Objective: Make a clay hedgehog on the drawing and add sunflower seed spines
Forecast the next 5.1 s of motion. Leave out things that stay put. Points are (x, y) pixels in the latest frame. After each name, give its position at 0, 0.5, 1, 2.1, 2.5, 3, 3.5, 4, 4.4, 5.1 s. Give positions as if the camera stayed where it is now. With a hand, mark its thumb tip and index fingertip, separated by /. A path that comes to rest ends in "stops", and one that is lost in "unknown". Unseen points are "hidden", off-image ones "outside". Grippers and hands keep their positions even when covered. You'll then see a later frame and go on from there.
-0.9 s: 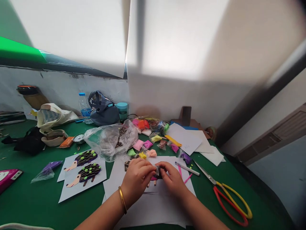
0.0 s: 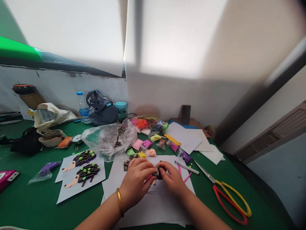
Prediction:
small bag of dark clay: (158, 172) (165, 155) stops
card with magenta clay hedgehog: (154, 183) (154, 183) (154, 183) (154, 183) (150, 177) (152, 178) (151, 180) (151, 180) (150, 180) (154, 182)
left hand: (155, 175)/(158, 172) (141, 166)/(145, 165) (139, 171)/(145, 166) (138, 174)/(147, 166) (141, 176)/(150, 166) (149, 195)/(153, 169) (139, 169)/(141, 163) (137, 164)/(139, 160) (137, 167)/(140, 163) (132, 164)/(137, 162)
right hand: (161, 168)/(157, 167) (171, 153)/(167, 149) (165, 172)/(156, 169) (165, 175)/(155, 168) (162, 175)/(152, 167) (169, 171)/(161, 161) (170, 170)/(161, 161) (170, 169)/(162, 161) (171, 169)/(162, 166) (170, 167)/(166, 170)

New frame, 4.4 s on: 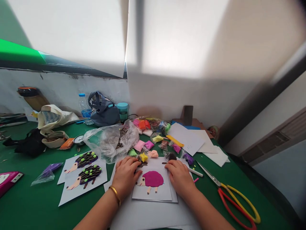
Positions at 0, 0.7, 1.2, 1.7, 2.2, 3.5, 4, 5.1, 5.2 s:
card with magenta clay hedgehog: (153, 182) (157, 185) (159, 186) (159, 187) (159, 187) (156, 186) stops
left hand: (140, 169)/(142, 164) (135, 166)/(140, 164) (136, 171)/(147, 167) (141, 171)/(144, 172) (141, 173)/(143, 174) (140, 169)/(145, 166) (142, 173)/(145, 172) (141, 165)/(140, 166) (140, 164)/(139, 166)
right hand: (174, 172)/(165, 168) (173, 169)/(169, 172) (175, 171)/(171, 172) (173, 171)/(173, 174) (173, 171)/(171, 174) (170, 171)/(165, 171) (169, 169)/(165, 170) (167, 163)/(164, 164) (167, 163)/(165, 164)

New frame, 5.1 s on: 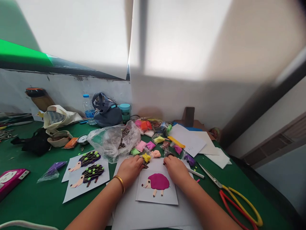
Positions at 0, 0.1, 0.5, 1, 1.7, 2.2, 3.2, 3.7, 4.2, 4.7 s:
handful of sunflower seeds: (142, 164) (142, 164) (135, 160) (128, 167) (130, 168) (131, 169) (130, 168) hidden hidden hidden
single sunflower seed: (164, 164) (164, 164) (165, 164) (160, 166) (152, 170) hidden hidden hidden (153, 178) (151, 180)
left hand: (142, 165)/(141, 166) (142, 164)/(141, 166) (139, 157)/(137, 161) (132, 157)/(132, 159) (134, 157)/(135, 161) (136, 158)/(137, 163) (136, 157)/(136, 163) (143, 176)/(148, 175) stops
right hand: (168, 163)/(166, 165) (168, 164)/(166, 165) (169, 164)/(167, 166) (169, 164)/(167, 164) (155, 171)/(153, 171) (161, 166)/(157, 166) (173, 170)/(168, 169) (173, 170)/(168, 168) (156, 178)/(153, 179) (154, 179)/(152, 180)

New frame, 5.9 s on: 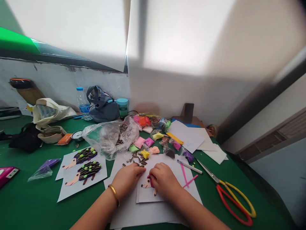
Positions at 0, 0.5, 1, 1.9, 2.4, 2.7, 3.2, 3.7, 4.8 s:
single sunflower seed: hidden hidden hidden hidden hidden (149, 170) (155, 167) (156, 167) (150, 173)
left hand: (142, 172)/(146, 172) (141, 172)/(146, 171) (141, 173)/(146, 171) (142, 171)/(146, 165) (150, 167)/(153, 162) (148, 165)/(150, 169) (147, 168)/(147, 171) (143, 171)/(146, 172) (142, 175)/(150, 173)
right hand: (153, 175)/(150, 177) (152, 176)/(149, 176) (151, 176)/(150, 178) (154, 173)/(149, 172) (147, 176)/(145, 175) (151, 172)/(151, 172) (157, 167)/(155, 165) (160, 169)/(152, 165) (155, 171)/(151, 173)

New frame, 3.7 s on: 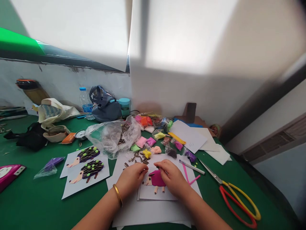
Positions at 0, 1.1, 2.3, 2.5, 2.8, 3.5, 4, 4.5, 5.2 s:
single sunflower seed: (158, 167) (152, 172) stops
left hand: (145, 171)/(148, 171) (144, 175)/(152, 172) (143, 176)/(152, 173) (143, 176)/(152, 173) (143, 175)/(151, 172) (144, 177)/(150, 176) (143, 176)/(151, 173) (143, 179)/(150, 177) (142, 178)/(150, 174)
right hand: (162, 169)/(154, 164) (157, 170)/(153, 173) (157, 171)/(152, 172) (160, 173)/(153, 170) (160, 174)/(155, 172) (157, 171)/(155, 173) (158, 171)/(155, 172) (157, 175)/(153, 175) (158, 173)/(156, 173)

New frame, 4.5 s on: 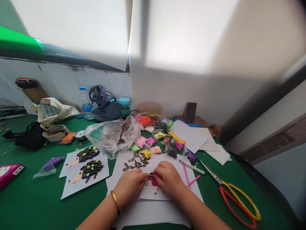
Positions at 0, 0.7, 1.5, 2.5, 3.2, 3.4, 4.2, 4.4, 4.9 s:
single sunflower seed: hidden hidden hidden (148, 176) (156, 174) (154, 176) stops
left hand: (143, 179)/(150, 177) (142, 178)/(150, 174) (146, 169)/(150, 166) (148, 167)/(150, 182) (146, 169)/(147, 171) (144, 172)/(147, 173) (144, 181)/(151, 179) (146, 181)/(151, 181) (147, 181)/(152, 182)
right hand: (157, 175)/(153, 176) (158, 173)/(156, 173) (159, 168)/(154, 166) (152, 178)/(148, 178) (162, 177)/(155, 175) (161, 178)/(154, 177) (158, 177)/(154, 179) stops

